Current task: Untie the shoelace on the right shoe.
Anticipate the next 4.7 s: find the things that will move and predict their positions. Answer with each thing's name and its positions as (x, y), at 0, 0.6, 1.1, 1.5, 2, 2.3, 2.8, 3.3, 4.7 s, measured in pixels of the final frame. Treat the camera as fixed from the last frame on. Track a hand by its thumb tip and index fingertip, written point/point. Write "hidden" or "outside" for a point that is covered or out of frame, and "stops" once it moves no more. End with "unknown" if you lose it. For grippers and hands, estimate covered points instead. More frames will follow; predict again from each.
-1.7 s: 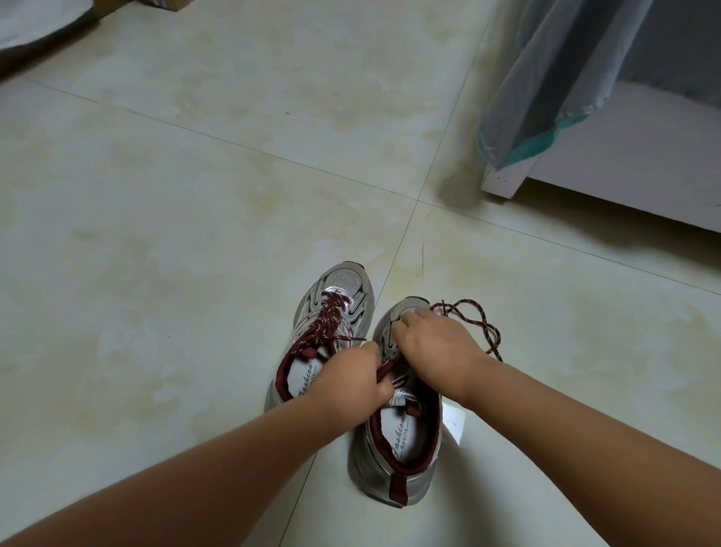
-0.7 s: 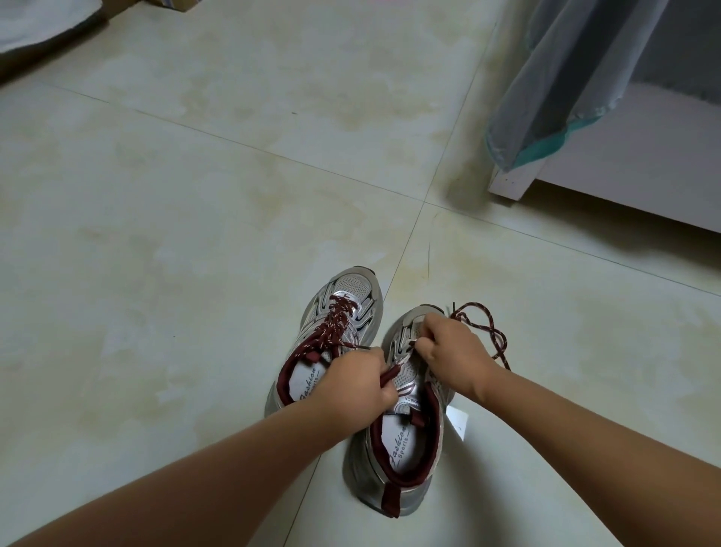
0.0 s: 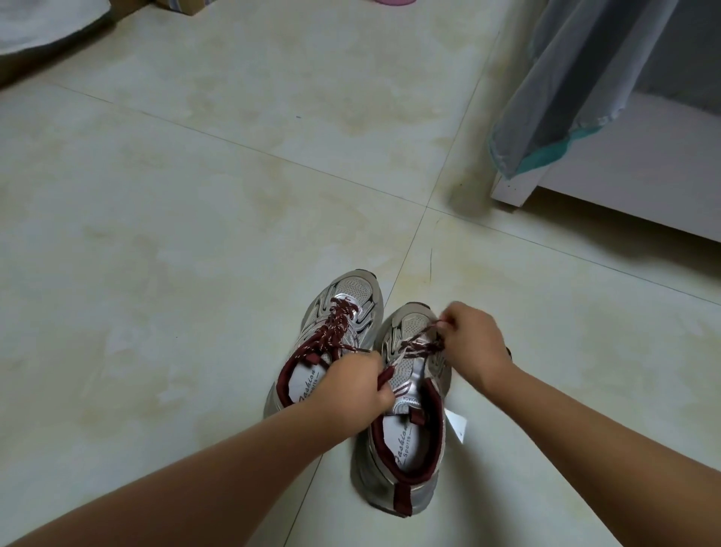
maroon speckled shoelace: (426, 342) (447, 337) (449, 333) (418, 342) (463, 330) (418, 315) (443, 335) (412, 305) (429, 299)
right hand: (444, 324)/(439, 327) (459, 275)/(452, 283) (465, 266)/(454, 271) (409, 333)/(415, 341) (477, 271)/(467, 275) (417, 328)/(423, 296) (461, 299)/(464, 306) (411, 325)/(408, 328) (397, 329)/(395, 333)

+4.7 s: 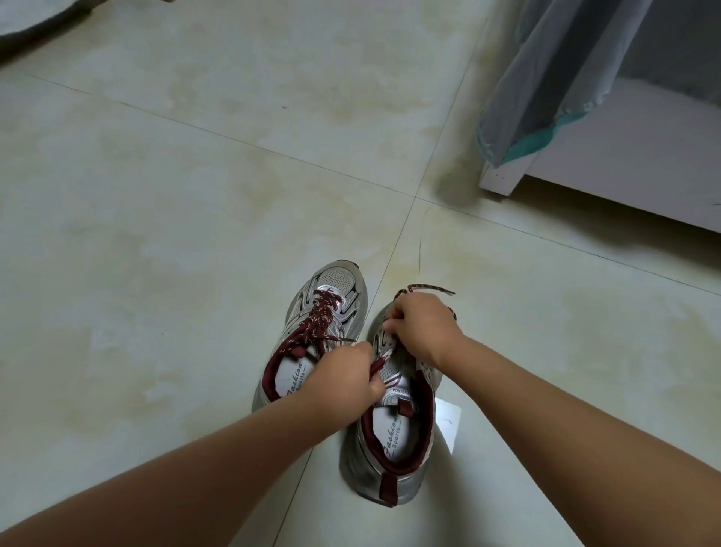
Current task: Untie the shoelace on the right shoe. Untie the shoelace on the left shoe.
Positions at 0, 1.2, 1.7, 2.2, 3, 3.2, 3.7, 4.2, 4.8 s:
silver and maroon sneaker: (394, 401) (398, 400) (399, 401) (400, 402) (400, 401) (399, 402) (399, 401) (411, 399) (422, 390)
silver and maroon sneaker: (309, 338) (309, 338) (309, 338) (309, 338) (309, 338) (309, 338) (309, 338) (309, 338) (315, 352)
maroon speckled shoelace: (417, 289) (453, 312) (449, 311) (485, 340) (504, 323) (486, 340) (480, 350) (519, 333) (545, 359)
left hand: (374, 368)/(367, 367) (374, 366)/(367, 368) (378, 365)/(369, 368) (378, 364)/(369, 365) (378, 365)/(370, 367) (378, 365)/(370, 366) (378, 365)/(369, 367) (388, 363)/(380, 366) (289, 351)/(314, 305)
right hand: (385, 319)/(384, 324) (457, 271)/(449, 266) (447, 315)/(450, 321) (495, 288)/(500, 292) (570, 286)/(563, 297) (516, 313)/(511, 292) (498, 291)/(493, 312) (517, 356)/(506, 336) (421, 343)/(417, 331)

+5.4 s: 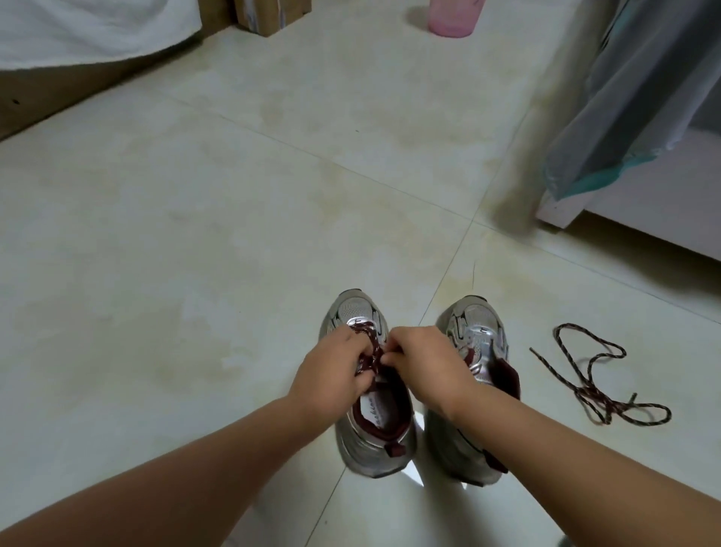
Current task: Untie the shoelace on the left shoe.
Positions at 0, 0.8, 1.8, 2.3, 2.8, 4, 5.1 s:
left hand: (373, 362)/(372, 345) (372, 356)/(379, 352) (367, 298)/(361, 304) (309, 289)/(303, 288) (370, 374)/(357, 360) (362, 380)/(355, 369) (373, 378)/(356, 366)
right hand: (381, 349)/(386, 352) (387, 328)/(374, 317) (377, 348)/(382, 348) (448, 321)/(442, 309) (370, 342)/(362, 335) (354, 338)/(357, 347) (379, 348)/(392, 363)

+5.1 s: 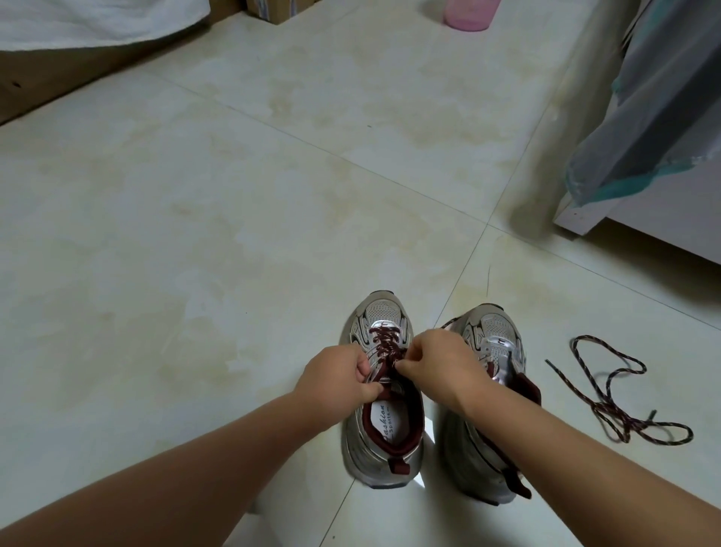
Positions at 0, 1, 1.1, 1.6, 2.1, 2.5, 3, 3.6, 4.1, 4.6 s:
right hand: (393, 357)/(407, 374) (391, 357)/(397, 374) (409, 344)/(417, 364) (425, 329)/(438, 354) (399, 352)/(409, 377) (394, 363)/(410, 384) (397, 356)/(404, 372) (391, 356)/(404, 372) (406, 340)/(416, 356) (420, 315)/(425, 338)

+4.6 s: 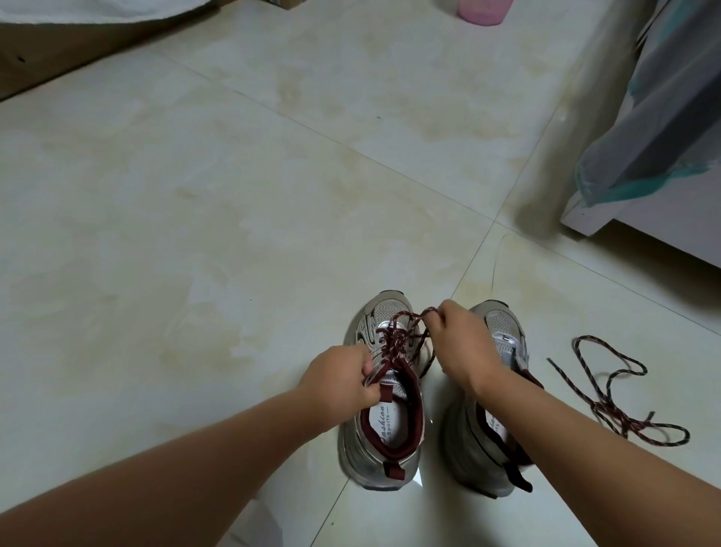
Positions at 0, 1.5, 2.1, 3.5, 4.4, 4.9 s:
right hand: (427, 308)/(432, 331) (397, 342)/(394, 340) (401, 323)/(402, 335) (404, 288)/(406, 300) (400, 354)/(415, 373) (441, 289)/(459, 298)

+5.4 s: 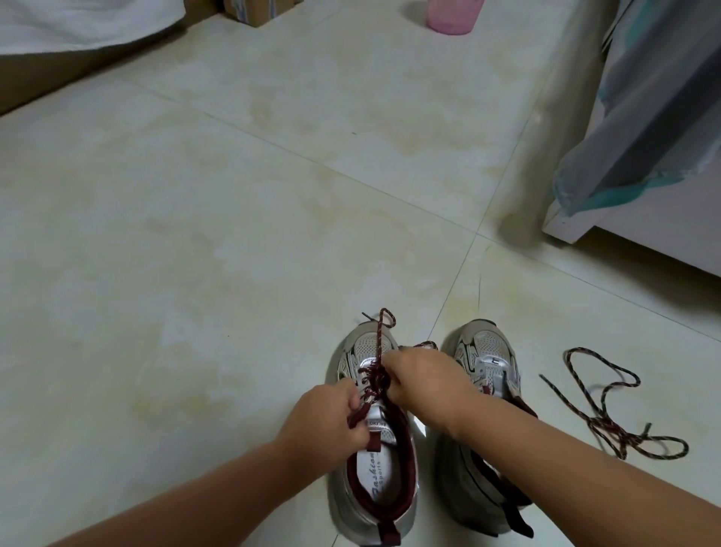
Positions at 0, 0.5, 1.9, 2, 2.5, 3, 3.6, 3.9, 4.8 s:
silver and maroon sneaker: (373, 435) (380, 430) (369, 438) (369, 438) (373, 433) (372, 429) (370, 437) (362, 438) (359, 431)
maroon speckled shoelace: (380, 368) (381, 366) (387, 372) (397, 368) (400, 357) (394, 354) (410, 346) stops
left hand: (362, 423)/(352, 415) (365, 416)/(358, 410) (355, 419)/(352, 415) (357, 417)/(353, 414) (360, 415)/(354, 412) (362, 413)/(354, 407) (359, 414)/(353, 407) (356, 410)/(357, 398) (354, 402)/(354, 395)
right hand: (393, 379)/(393, 378) (400, 363)/(399, 353) (403, 358)/(419, 378) (430, 321)/(437, 347) (449, 318)/(444, 340) (423, 329)/(432, 339) (378, 378)/(368, 378) (379, 378)/(390, 387) (356, 366)/(371, 383)

